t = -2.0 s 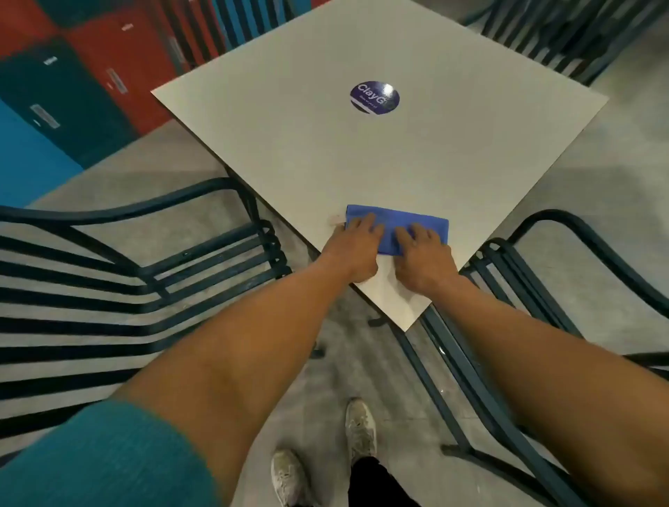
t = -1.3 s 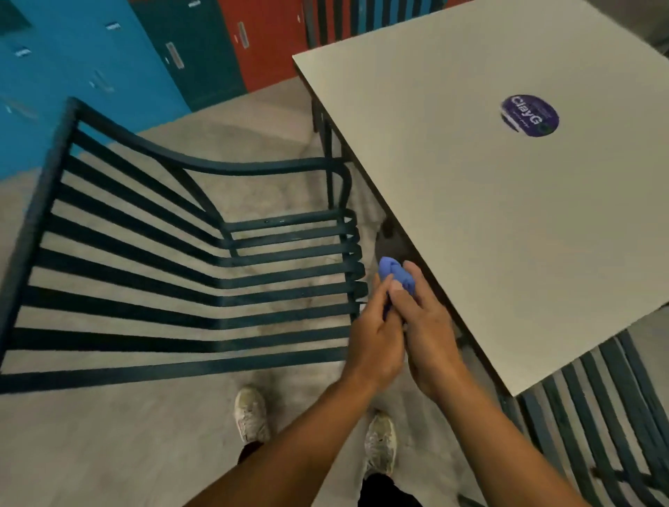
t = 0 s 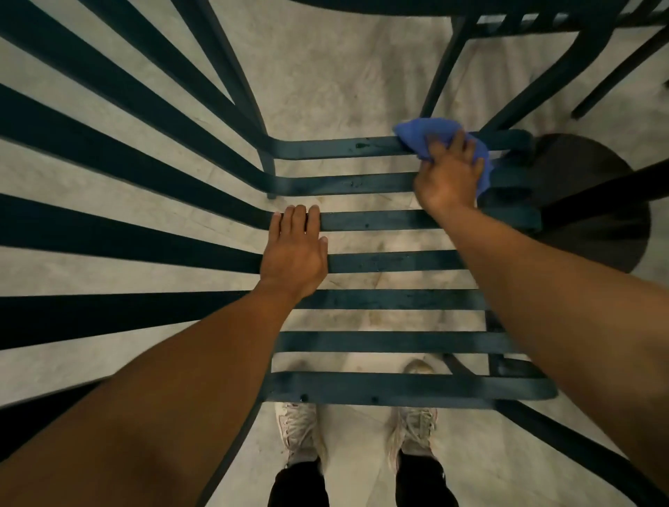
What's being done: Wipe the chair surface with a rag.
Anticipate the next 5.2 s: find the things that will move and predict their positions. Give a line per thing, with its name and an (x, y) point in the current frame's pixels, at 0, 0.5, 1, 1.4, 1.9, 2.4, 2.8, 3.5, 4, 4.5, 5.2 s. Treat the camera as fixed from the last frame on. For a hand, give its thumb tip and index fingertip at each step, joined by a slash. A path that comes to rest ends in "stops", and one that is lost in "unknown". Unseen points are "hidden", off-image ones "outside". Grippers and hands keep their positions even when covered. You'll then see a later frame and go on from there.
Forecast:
blue cleaning rag: (443, 144) (344, 179) (467, 179) (333, 226) (460, 255) (411, 294) (449, 323) (518, 355) outside outside hidden
left hand: (325, 237)/(313, 210) (324, 236)/(310, 208) (312, 246)/(295, 209) (307, 255)/(291, 213) (317, 282)/(303, 244) (301, 294)/(303, 244) (303, 295)/(304, 243) (335, 344)/(329, 283) outside unknown
right hand: (428, 161)/(433, 132) (356, 203)/(331, 175) (456, 216)/(458, 182) (335, 261)/(320, 229) (441, 290)/(438, 247) (420, 330)/(403, 301) (445, 372)/(443, 355) (544, 375)/(528, 362) outside unknown

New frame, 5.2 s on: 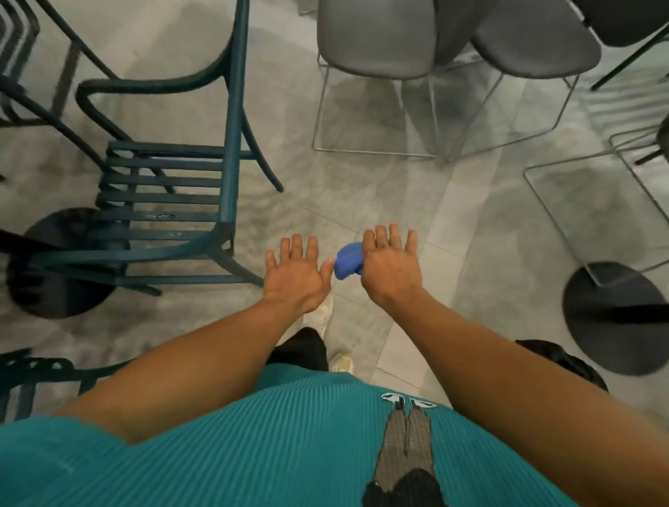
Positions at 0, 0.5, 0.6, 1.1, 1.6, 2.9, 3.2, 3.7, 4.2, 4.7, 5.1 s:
blue cleaning rag: (351, 260) (343, 150) (337, 118) outside outside (111, 247) (211, 244) (112, 230) (201, 221) (87, 194) (217, 186)
left hand: (330, 259)/(310, 234) (324, 150)/(304, 140) (322, 120)/(301, 113) outside outside (206, 208)/(215, 226) (207, 209)/(214, 227) (212, 202)/(219, 221) (217, 202)/(217, 224) (222, 199)/(218, 222) (223, 205)/(223, 226)
right hand: (369, 265)/(372, 228) (356, 153)/(353, 122) (350, 122)/(344, 92) outside outside (130, 245)/(128, 258) (217, 231)/(224, 244) (119, 215)/(122, 232) (219, 203)/(220, 220) (94, 187)/(89, 191) (229, 173)/(234, 188)

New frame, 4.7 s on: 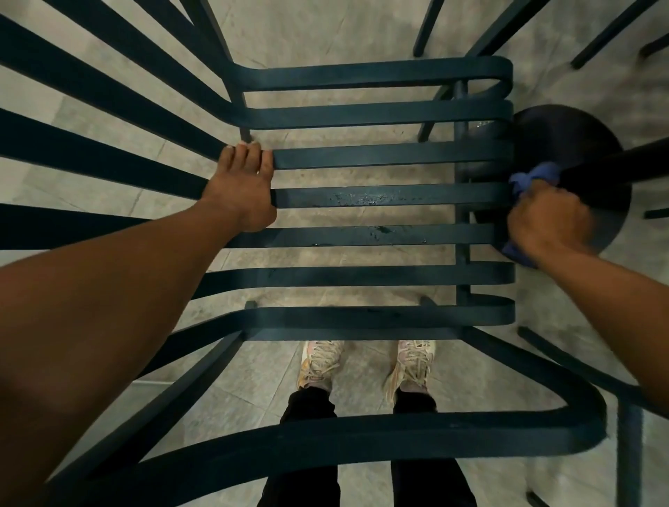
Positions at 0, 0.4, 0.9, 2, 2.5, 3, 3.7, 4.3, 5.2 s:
blue cleaning rag: (532, 190) (283, 230) (472, 234) (454, 301) outside outside outside outside outside
left hand: (273, 202)/(270, 144) (267, 187)/(268, 145) (266, 205)/(272, 149) (296, 260)/(302, 228) (618, 411)/(662, 338) outside outside outside outside
right hand: (522, 207)/(531, 201) (256, 254)/(247, 225) (438, 245)/(440, 220) (463, 280)/(448, 274) outside outside outside outside outside

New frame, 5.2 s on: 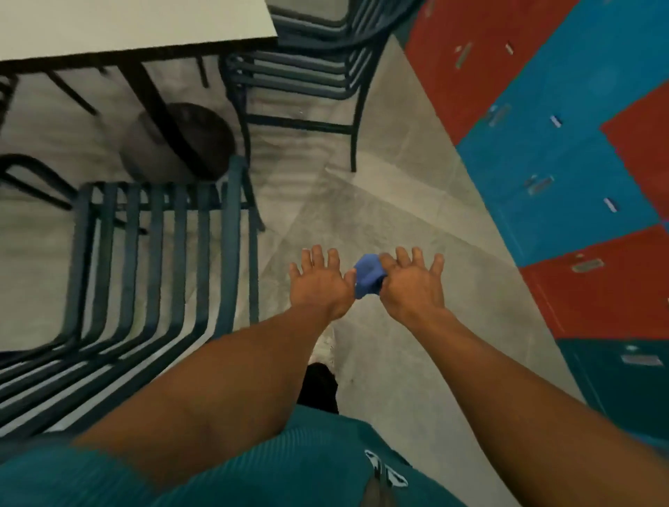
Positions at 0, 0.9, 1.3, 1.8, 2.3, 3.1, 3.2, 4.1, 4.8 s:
blue cleaning rag: (369, 275) (136, 177) (76, 192) (92, 313) (104, 199) (146, 195) (148, 242) (196, 278) (215, 161)
left hand: (350, 268)/(329, 245) (166, 238)/(144, 249) (179, 269)/(155, 283) (185, 270)/(160, 285) (181, 271)/(156, 285) (184, 278)/(155, 289) (178, 287)/(148, 296) (169, 298)/(163, 301) (205, 246)/(197, 252)
right hand: (386, 278)/(383, 251) (117, 157)/(113, 162) (80, 191)/(89, 191) (116, 320)/(100, 328) (124, 205)/(117, 202) (164, 207)/(158, 205) (175, 252)/(154, 256) (223, 278)/(211, 290) (221, 157)/(212, 163)

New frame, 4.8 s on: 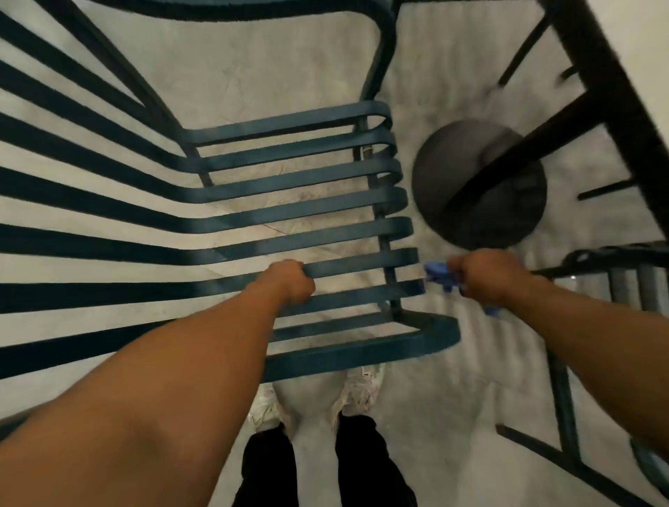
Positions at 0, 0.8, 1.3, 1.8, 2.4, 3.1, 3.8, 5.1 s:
blue cleaning rag: (447, 277) outside outside outside outside outside outside (645, 360)
left hand: (305, 284)/(301, 268) outside/(662, 465) outside outside outside outside outside outside
right hand: (457, 288)/(444, 271) outside outside outside outside outside outside (658, 389)/(628, 376)

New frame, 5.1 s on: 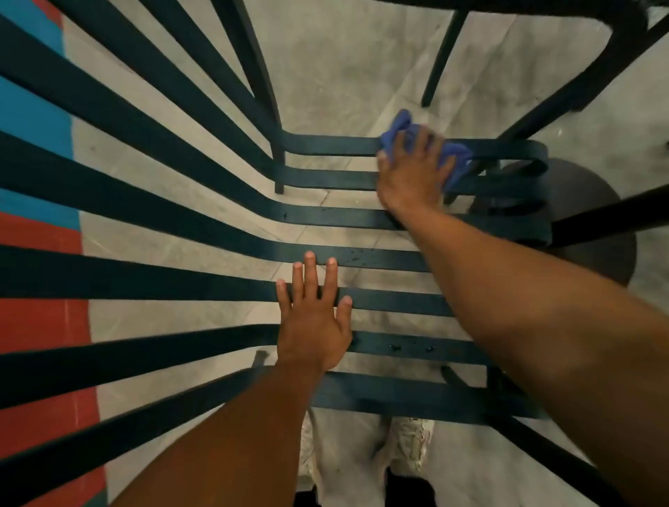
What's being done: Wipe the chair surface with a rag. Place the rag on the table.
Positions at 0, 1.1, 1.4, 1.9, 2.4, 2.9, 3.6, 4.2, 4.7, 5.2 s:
blue cleaning rag: (422, 148) (319, 212) (405, 227) (367, 249) (501, 296) (319, 327) (465, 402) outside hidden hidden
left hand: (348, 294)/(330, 255) (339, 301)/(323, 267) (345, 297)/(328, 257) (317, 303)/(301, 249) (309, 333)/(315, 271) (307, 313)/(316, 268) (417, 416)/(423, 317) outside unknown
right hand: (385, 155)/(402, 134) (279, 236)/(286, 207) (383, 265)/(376, 229) (332, 285)/(335, 243) (485, 342)/(469, 297) (288, 379)/(264, 354) (475, 420)/(473, 398) outside unknown

